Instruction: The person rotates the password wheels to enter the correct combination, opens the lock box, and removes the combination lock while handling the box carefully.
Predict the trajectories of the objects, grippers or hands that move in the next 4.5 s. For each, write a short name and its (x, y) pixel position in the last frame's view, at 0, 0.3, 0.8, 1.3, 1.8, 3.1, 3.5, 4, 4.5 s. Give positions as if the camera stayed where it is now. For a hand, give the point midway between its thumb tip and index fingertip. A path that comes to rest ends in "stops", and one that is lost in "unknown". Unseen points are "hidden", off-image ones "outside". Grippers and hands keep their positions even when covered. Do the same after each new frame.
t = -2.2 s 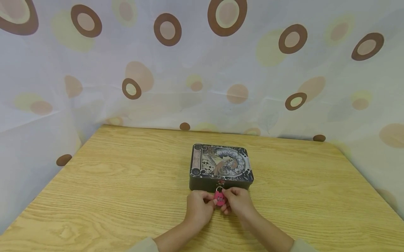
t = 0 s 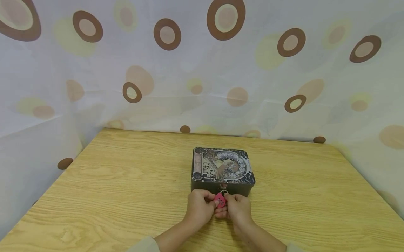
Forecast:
pink combination padlock: (220, 200) (220, 199) (221, 198) (222, 201) (226, 202) (249, 211) (259, 211) (267, 208) (275, 203)
left hand: (222, 197) (222, 197) (221, 196) (223, 199) (226, 200) (249, 209) (257, 210) (265, 207) (273, 201)
right hand: (227, 194) (228, 194) (231, 193) (233, 195) (236, 195) (255, 201) (264, 201) (273, 198) (281, 194)

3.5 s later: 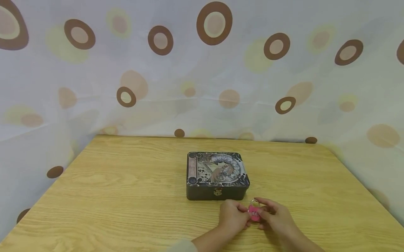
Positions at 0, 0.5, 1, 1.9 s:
pink combination padlock: (254, 212) (263, 209) (270, 203) (266, 192)
left hand: (253, 211) (260, 208) (268, 202) unknown
right hand: (259, 202) (268, 199) (275, 195) (273, 187)

